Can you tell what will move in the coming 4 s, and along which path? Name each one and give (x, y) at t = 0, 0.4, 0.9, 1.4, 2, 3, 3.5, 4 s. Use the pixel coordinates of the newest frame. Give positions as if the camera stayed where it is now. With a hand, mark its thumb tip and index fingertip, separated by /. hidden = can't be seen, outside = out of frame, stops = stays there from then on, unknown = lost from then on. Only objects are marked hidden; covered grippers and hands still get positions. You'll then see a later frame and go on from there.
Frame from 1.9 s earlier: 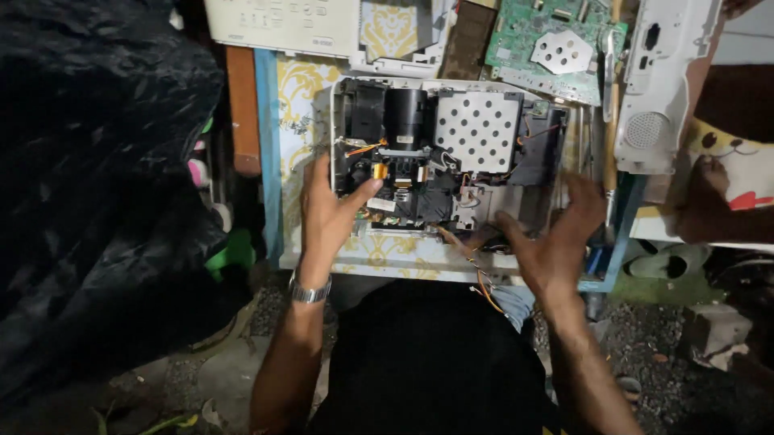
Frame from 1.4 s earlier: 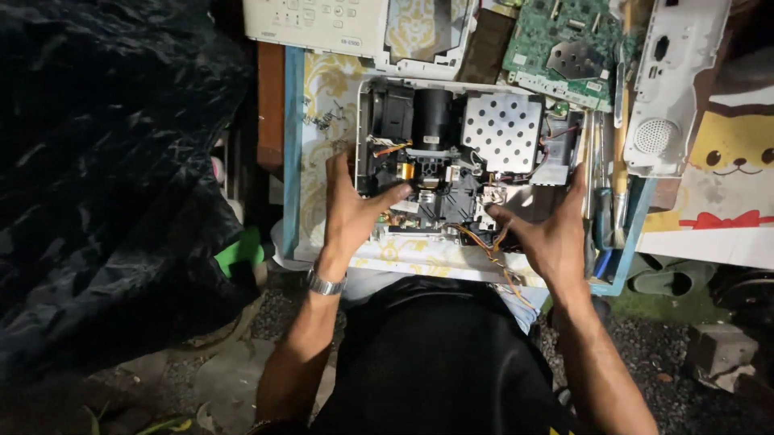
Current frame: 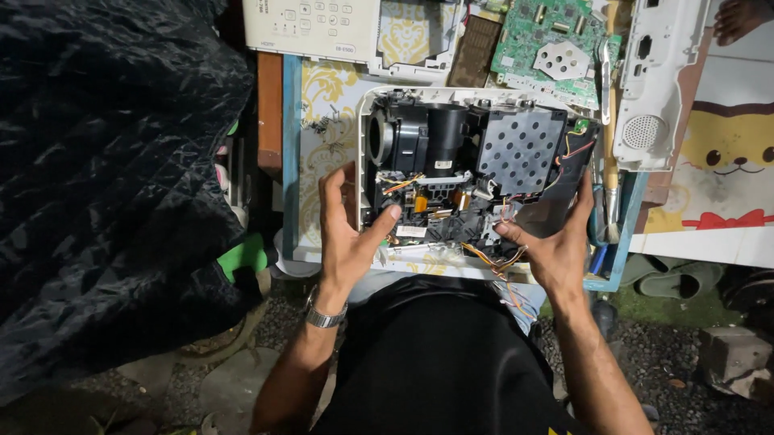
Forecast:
open projector chassis: (472, 172) (476, 178) (477, 184) (463, 170) (457, 164) (451, 168) stops
yellow-handled screwdriver: hidden hidden hidden hidden hidden (560, 228) (570, 230) (631, 217)
left hand: (397, 208)/(354, 162) (397, 213)/(353, 164) (396, 221)/(353, 171) (380, 187)/(350, 156) (382, 174)/(363, 164) (292, 149)/(292, 144) (291, 130)/(297, 143) (326, 180)/(326, 174)
right hand: (496, 224)/(597, 166) (493, 229)/(607, 167) (498, 234)/(606, 178) (479, 211)/(584, 158) (480, 202)/(584, 155) (541, 240)/(564, 230) (559, 258)/(574, 248) (653, 260)/(685, 244)

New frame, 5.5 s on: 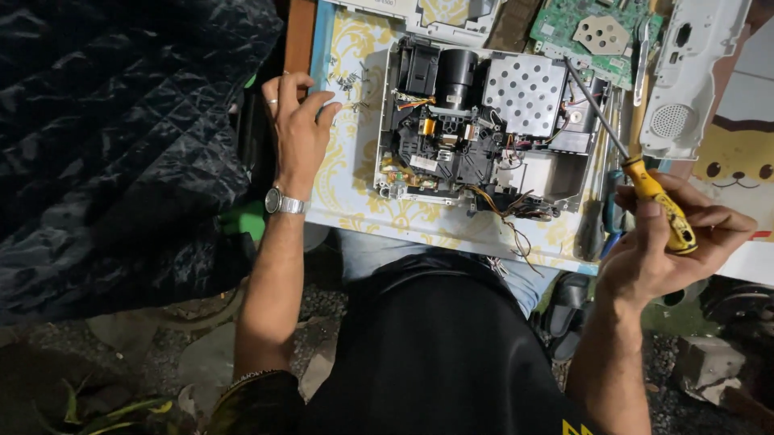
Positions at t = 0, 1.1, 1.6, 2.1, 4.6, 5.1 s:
yellow-handled screwdriver: (634, 167) (598, 191) (582, 181) (572, 210) stops
long black-handled screwdriver: (596, 197) (596, 197) (596, 197) (596, 197) hidden (590, 174)
left hand: (342, 104)/(333, 100) (329, 99)/(327, 101) (358, 63)/(365, 76) (369, 46)/(365, 50) (392, 158)/(403, 147) (440, 182)/(448, 165)
right hand: (659, 199)/(694, 220) (587, 218)/(605, 232) (573, 209)/(579, 208) (620, 212)/(628, 206) unknown

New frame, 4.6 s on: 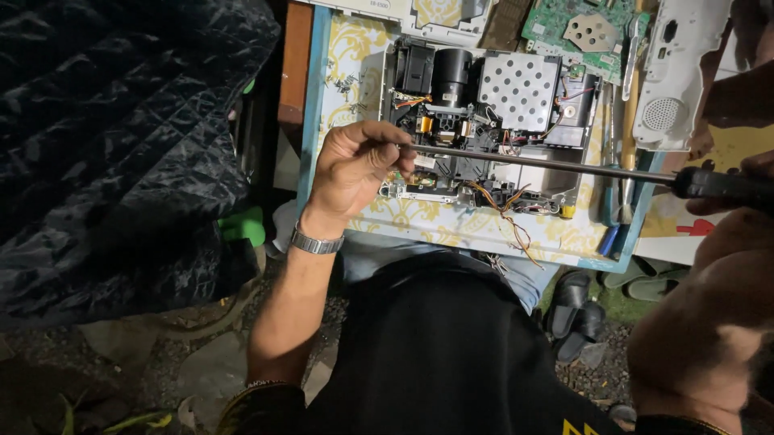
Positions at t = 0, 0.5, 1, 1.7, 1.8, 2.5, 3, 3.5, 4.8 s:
long black-handled screwdriver: hidden (588, 157) (483, 164) (455, 189) (458, 192) hidden hidden hidden (451, 217)
left hand: (395, 149)/(405, 138) (442, 173)/(449, 156) (407, 179)/(447, 160) (427, 181)/(444, 169) (420, 173)/(441, 167) (425, 178)/(429, 165) (418, 177)/(426, 163) (420, 180)/(428, 165) (337, 110)/(350, 103)

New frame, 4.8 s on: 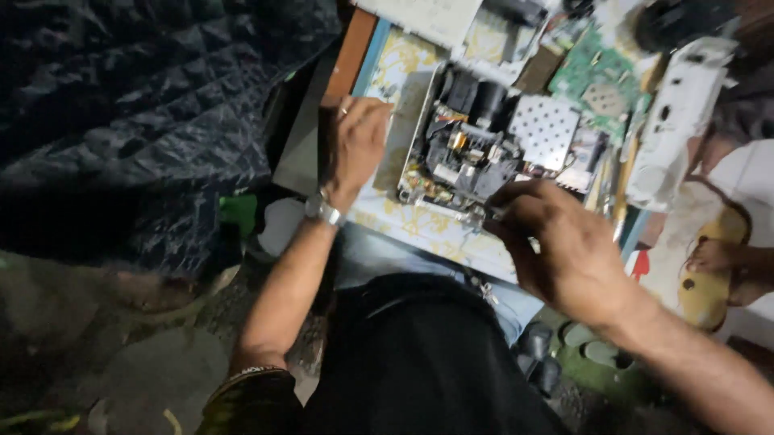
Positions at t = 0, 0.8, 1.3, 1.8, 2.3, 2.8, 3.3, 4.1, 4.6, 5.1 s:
long black-handled screwdriver: (493, 211) (656, 250) (594, 238) (591, 236) (598, 210) (610, 154) (526, 83) (494, 82) (491, 93) (472, 94)
left hand: (381, 112)/(394, 108) (410, 73)/(413, 79) (427, 202)/(427, 187) (425, 191)/(429, 188) (434, 175)/(439, 180) (429, 138)/(433, 107) (397, 146)/(397, 131) (403, 139)/(409, 129) (406, 141)/(409, 131) (465, 134)/(473, 99)
right hand: (495, 224)/(512, 213) (730, 283)/(764, 304) (658, 253)/(716, 249) (647, 249)/(714, 244) (647, 229)/(647, 211) (668, 151)/(670, 142) (519, 88)/(583, 38) (506, 106)/(522, 74) (477, 129)/(505, 94) (473, 101)/(549, 99)

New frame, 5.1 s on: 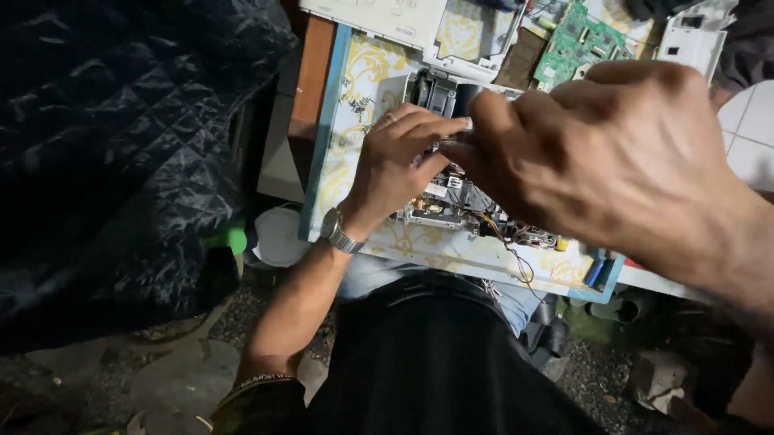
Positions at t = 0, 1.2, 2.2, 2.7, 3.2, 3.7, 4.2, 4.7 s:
long black-handled screwdriver: (460, 141) hidden (496, 127) (505, 108) (691, 190) (673, 241) (631, 262) (622, 270)
left hand: (455, 153)/(460, 121) (445, 195)/(403, 145) (488, 193)/(412, 125) (483, 195)/(410, 124) (382, 93)/(381, 89) (388, 89)/(399, 82) (463, 176)/(465, 174) (469, 169)/(473, 170)
right hand: (462, 149)/(549, 145) (475, 116)/(522, 154) (496, 114)/(526, 109) (478, 113)/(549, 73) outside/(753, 195) (762, 273)/outside (712, 296)/(727, 293) (704, 305)/(729, 302)

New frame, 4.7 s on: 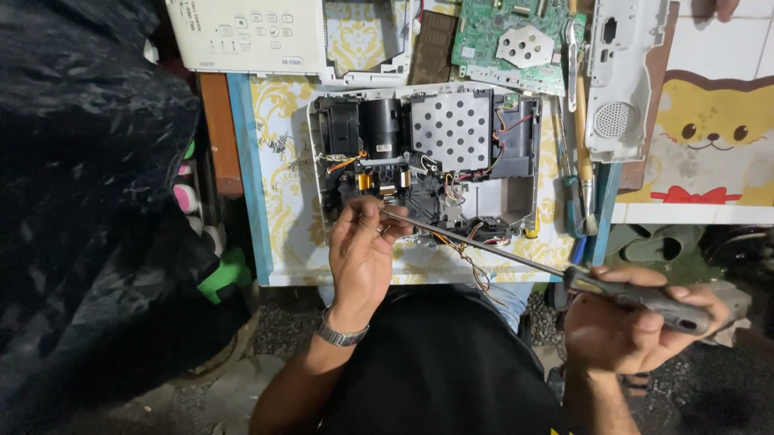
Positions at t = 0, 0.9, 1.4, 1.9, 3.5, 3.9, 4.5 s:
long black-handled screwdriver: (566, 275) (575, 268) (658, 258) (651, 264) (621, 285) (577, 308) (511, 299)
small screw: (380, 210) (383, 211) (447, 141) (452, 160) (457, 192) (442, 198) hidden
left hand: (371, 209)/(379, 207) (375, 212)/(384, 208) (418, 186)/(420, 147) (446, 141)/(436, 121) (470, 160)/(442, 98) (471, 169)/(439, 104) (473, 171)/(440, 104)
right hand: (652, 309)/(683, 300) (658, 293)/(677, 282) (749, 319)/outside (744, 323)/outside (710, 345)/(758, 345) (668, 372)/(658, 344) (532, 354)/(588, 365)

